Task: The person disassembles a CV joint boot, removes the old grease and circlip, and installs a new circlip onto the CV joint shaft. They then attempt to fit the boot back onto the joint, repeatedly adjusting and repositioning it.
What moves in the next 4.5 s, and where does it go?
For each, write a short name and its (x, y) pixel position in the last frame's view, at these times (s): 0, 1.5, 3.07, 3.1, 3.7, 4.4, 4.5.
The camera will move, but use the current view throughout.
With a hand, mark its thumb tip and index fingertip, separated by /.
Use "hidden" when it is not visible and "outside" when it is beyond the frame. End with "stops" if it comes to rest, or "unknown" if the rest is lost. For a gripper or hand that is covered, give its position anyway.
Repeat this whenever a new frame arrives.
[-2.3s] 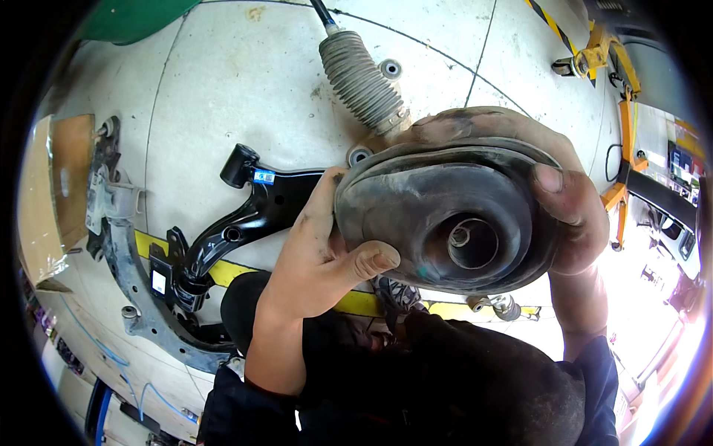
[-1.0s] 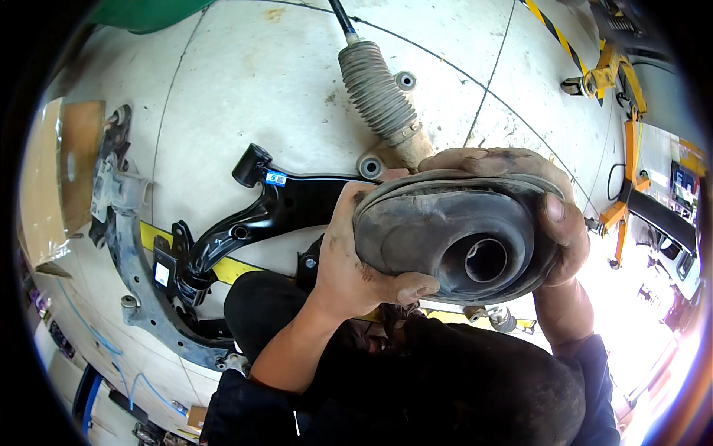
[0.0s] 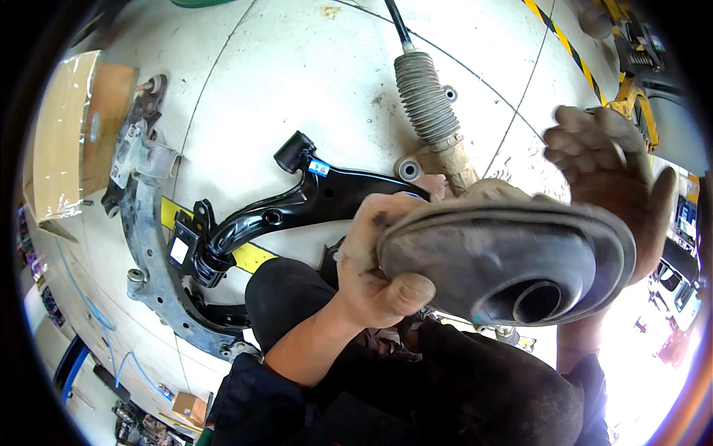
oval black rubber boot with ribbed housing: (504, 259) (566, 332) (528, 265) (531, 264) (533, 281) (551, 231) (550, 227)
left hand: (425, 307)/(412, 193) outside/(548, 414) (504, 327)/(511, 289) (504, 318)/(505, 290) (493, 307)/(512, 281) (449, 250)/(473, 245) (442, 249)/(469, 241)
right hand: (671, 178)/(595, 112) (607, 280)/(601, 242) (547, 286)/(507, 261) (553, 288)/(514, 258) (556, 291)/(543, 280) (558, 240)/(559, 237) (559, 238)/(562, 235)

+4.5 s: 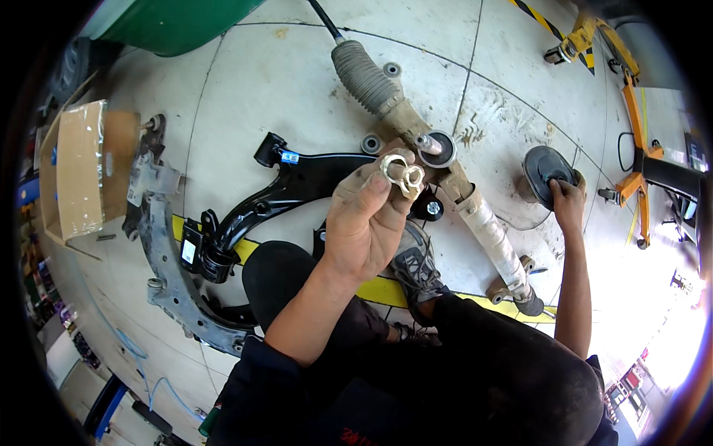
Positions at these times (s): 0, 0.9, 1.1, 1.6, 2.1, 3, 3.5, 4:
oval black rubber boot with ribbed housing: (546, 178) (546, 145) stops
small white plastic ringed clip: (402, 174) (508, 230) (512, 187) (483, 153) (485, 159) (469, 156) (452, 149) (418, 130)
left hand: (368, 176)/(393, 164) (462, 265)/(466, 234) (446, 218)/(446, 200) (464, 176)/(436, 119) (461, 177)/(443, 130) (445, 179)/(440, 139) (434, 160)/(431, 132) (413, 147)/(395, 116)
right hand: (554, 184)/(559, 181) (512, 253)/(511, 232) (473, 194)/(488, 175) (466, 151)/(464, 129) (477, 153)/(479, 137) (459, 154)/(457, 133) (462, 149)/(452, 138) (480, 121)/(472, 99)

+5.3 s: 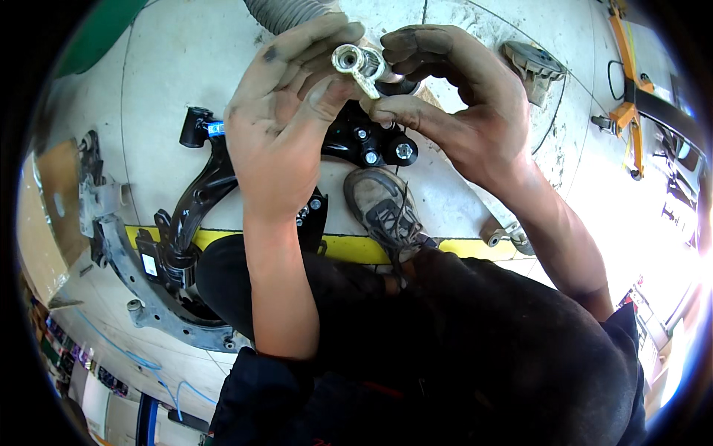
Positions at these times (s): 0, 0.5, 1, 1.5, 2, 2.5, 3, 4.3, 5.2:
small white plastic ringed clip: (359, 67) (356, 76) (340, 74) (343, 75) (372, 70) (380, 81) (390, 80) (405, 78) (426, 54)
left hand: (364, 91)/(332, 27) (369, 97)/(341, 39) (330, 72)/(329, 35) (330, 95)/(309, 57) (345, 85)/(349, 47) (343, 95)/(358, 57) (356, 107)/(353, 59) (399, 110)/(399, 35) (448, 98)/(379, 10)
right hand: (388, 113)/(394, 42) (379, 115)/(374, 54) (373, 114)/(367, 57) (453, 68)/(450, 40) (449, 55)/(439, 39) (376, 61)/(338, 56) (388, 59)/(342, 65) (439, 46)/(363, 61) (423, 36)/(395, 15)

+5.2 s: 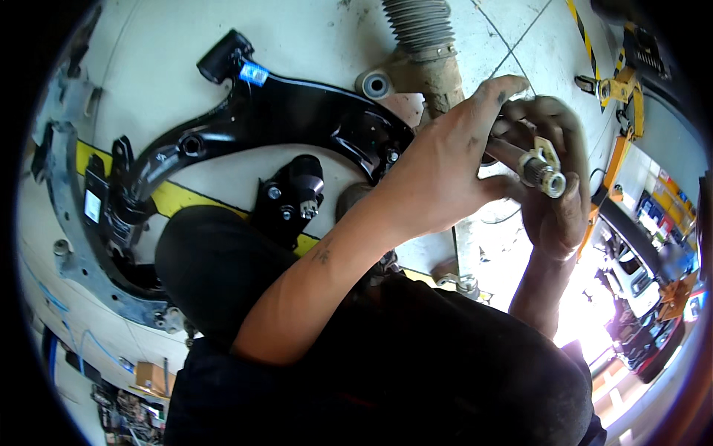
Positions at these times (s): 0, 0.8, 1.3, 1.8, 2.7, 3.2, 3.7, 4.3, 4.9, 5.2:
small white plastic ringed clip: (545, 167) (534, 121) (491, 121) (497, 154) (511, 104) (546, 152) (523, 163) (483, 143) (512, 158) (516, 161)
left hand: (517, 189)/(524, 93) (581, 227)/(589, 53) (486, 172)/(527, 109) (500, 170)/(500, 127) (514, 109)/(482, 89) (518, 208)/(569, 120) (498, 215)/(549, 134) (480, 151)/(510, 105) (542, 162)/(521, 138) (545, 173)/(531, 151)
right hand: (581, 188)/(527, 102) (518, 157)/(511, 118) (463, 164)/(483, 99) (455, 176)/(469, 125) (460, 156)/(476, 116) (455, 150)/(469, 110) (453, 148)/(466, 111) (454, 151)/(473, 110) (521, 197)/(485, 129) (522, 199)/(490, 135)

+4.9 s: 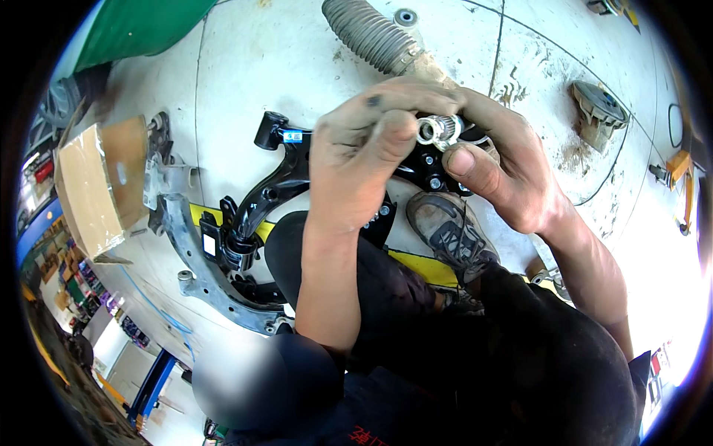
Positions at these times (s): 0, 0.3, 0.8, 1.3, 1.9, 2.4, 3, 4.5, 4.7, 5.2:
small white plastic ringed clip: (438, 132) (441, 133) (453, 138) (459, 139) (466, 159) (446, 136) (451, 132) (453, 141) (459, 140) (469, 139)
left hand: (403, 128)/(442, 108) (413, 135)/(459, 114) (438, 148)/(445, 111) (448, 146)/(451, 118) (447, 177)/(444, 121) (433, 146)/(446, 104) (419, 126)/(458, 86) (419, 120)/(472, 158) (427, 119)/(470, 164) (419, 106)/(500, 143)
right hand: (440, 164)/(434, 115) (446, 165)/(438, 118) (455, 193)/(462, 103) (460, 188)/(477, 139) (455, 200)/(474, 154) (458, 184)/(464, 147) (459, 166)/(479, 150) (430, 196)/(421, 113) (436, 202)/(422, 114) (490, 194)/(432, 98)

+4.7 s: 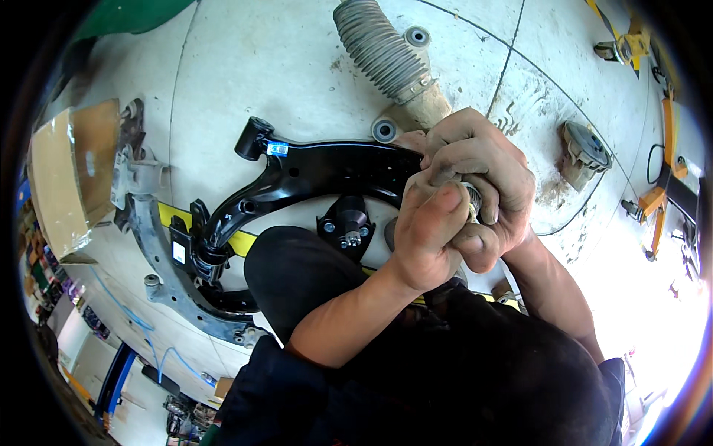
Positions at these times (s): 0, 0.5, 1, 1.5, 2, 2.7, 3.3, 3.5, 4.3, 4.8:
small white plastic ringed clip: (472, 204) (487, 210) (487, 216) (504, 215) (509, 236) (492, 235) (494, 220) (490, 233) (532, 195) (490, 196)
left hand: (449, 183)/(476, 223) (444, 167)/(507, 208) (469, 212)/(491, 171) (466, 199)/(515, 163) (467, 213)/(525, 211) (457, 208)/(506, 205) (455, 217)/(496, 182) (453, 221)/(490, 189) (463, 196)/(463, 125) (455, 196)/(459, 134)
right hand: (444, 265)/(435, 164) (504, 279)/(451, 151) (461, 276)/(445, 185) (470, 233)/(489, 177) (490, 251)/(525, 246) (471, 255)/(515, 223) (465, 235)/(485, 217) (467, 238)/(487, 234) (524, 169)/(510, 152) (489, 176)/(484, 155)

